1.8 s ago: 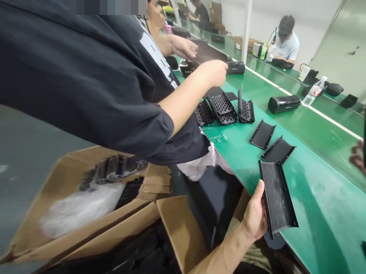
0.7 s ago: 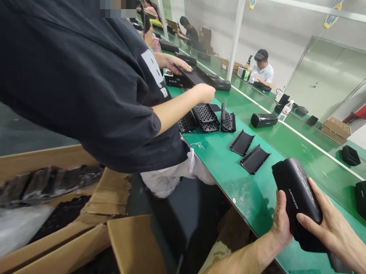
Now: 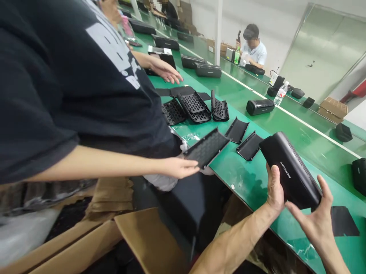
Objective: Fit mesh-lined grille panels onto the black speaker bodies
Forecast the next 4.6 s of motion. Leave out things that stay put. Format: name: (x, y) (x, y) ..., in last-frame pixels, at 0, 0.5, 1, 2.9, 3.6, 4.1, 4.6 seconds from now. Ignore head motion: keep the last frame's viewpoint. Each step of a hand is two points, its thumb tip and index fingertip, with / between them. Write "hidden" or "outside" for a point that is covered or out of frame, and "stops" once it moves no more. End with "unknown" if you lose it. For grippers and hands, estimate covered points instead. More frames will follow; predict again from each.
black curved grille panel: (276, 172) (289, 178) (305, 185) (299, 186) hidden hidden hidden
black speaker body: (292, 172) (314, 196) (324, 183) (300, 188) hidden hidden hidden
black curved grille panel: (250, 146) (250, 146) (250, 146) (250, 146) (250, 150) (264, 169) (274, 193)
right hand: (292, 200)/(321, 176) (323, 222)/(337, 198) unknown

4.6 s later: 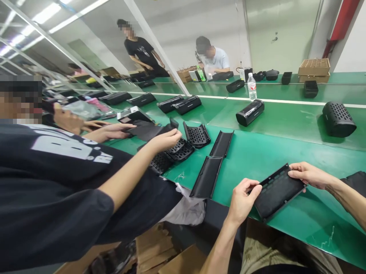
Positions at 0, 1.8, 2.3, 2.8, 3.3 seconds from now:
black curved grille panel: (278, 192) (229, 195) (248, 195) (253, 197) (246, 192)
black speaker body: (250, 113) (276, 115) (286, 172) (273, 179) (266, 181)
left hand: (260, 187)/(260, 188) (220, 188)/(248, 186) (235, 188)/(262, 178) (248, 188)/(271, 169) (249, 186)/(271, 167)
right hand: (285, 178)/(291, 180) (289, 110)/(280, 119) (294, 166)/(289, 150) (272, 185)/(275, 150) (268, 185)/(272, 152)

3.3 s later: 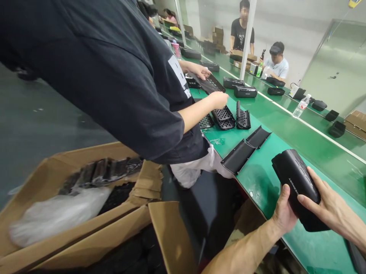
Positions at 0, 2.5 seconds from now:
black speaker body: (301, 189) (339, 201)
left hand: (285, 184)/(304, 181) (310, 206)/(297, 164)
right hand: (298, 193)/(307, 169) (330, 218)/(347, 186)

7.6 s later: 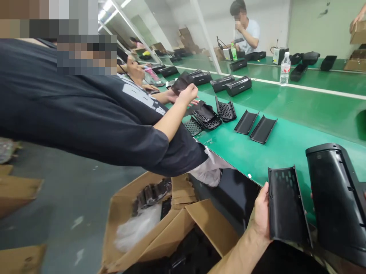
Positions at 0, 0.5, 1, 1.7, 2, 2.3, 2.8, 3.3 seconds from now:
black curved grille panel: (288, 205) (285, 182) (285, 175) (291, 164) hidden hidden hidden hidden
black speaker body: (339, 202) (312, 184) (302, 175) (299, 154) (307, 163) (310, 154) (325, 146) (323, 169)
left hand: (268, 180)/(296, 189) (267, 167)/(293, 156) (268, 165)/(299, 154) (269, 150)/(274, 132) (275, 162)/(272, 116) (280, 154)/(278, 120) (284, 157)/(285, 127) (294, 176)/(288, 143)
right hand: (361, 198)/(338, 202) (304, 175)/(316, 141) (289, 168)/(301, 136) (309, 182)/(332, 158) (330, 190)/(347, 163) (343, 180)/(357, 146) (328, 172)/(347, 131) (348, 189)/(363, 150)

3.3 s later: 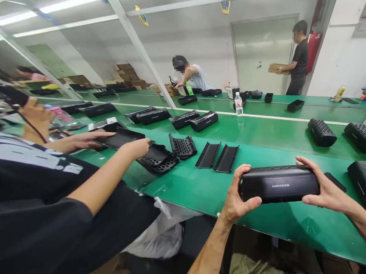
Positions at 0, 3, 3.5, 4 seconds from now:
black curved grille panel: hidden (168, 223) (206, 192) (248, 234)
black speaker body: hidden outside (265, 255) (296, 222)
left hand: (259, 200)/(249, 170) outside/(189, 263) (210, 177)/(206, 174) (236, 216)/(238, 218)

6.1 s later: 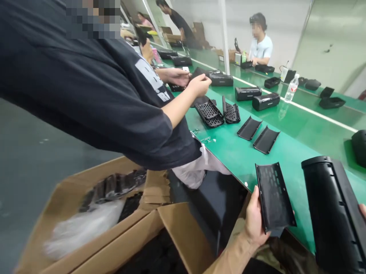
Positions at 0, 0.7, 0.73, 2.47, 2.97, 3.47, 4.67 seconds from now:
black curved grille panel: (275, 196) (265, 195) (265, 196) hidden hidden hidden hidden
black speaker body: (335, 217) (298, 193) (298, 193) (312, 177) (316, 188) (308, 187) hidden
left hand: (258, 184)/(280, 188) (269, 190)/(276, 166) (269, 190)/(276, 166) (289, 169)/(289, 152) (291, 191)/(286, 153) unknown
right hand: (354, 205)/(325, 210) (291, 181)/(298, 153) (290, 181)/(297, 153) (317, 199)/(324, 169) (345, 213)/(350, 178) (334, 210)/(333, 180) (291, 139)/(291, 141)

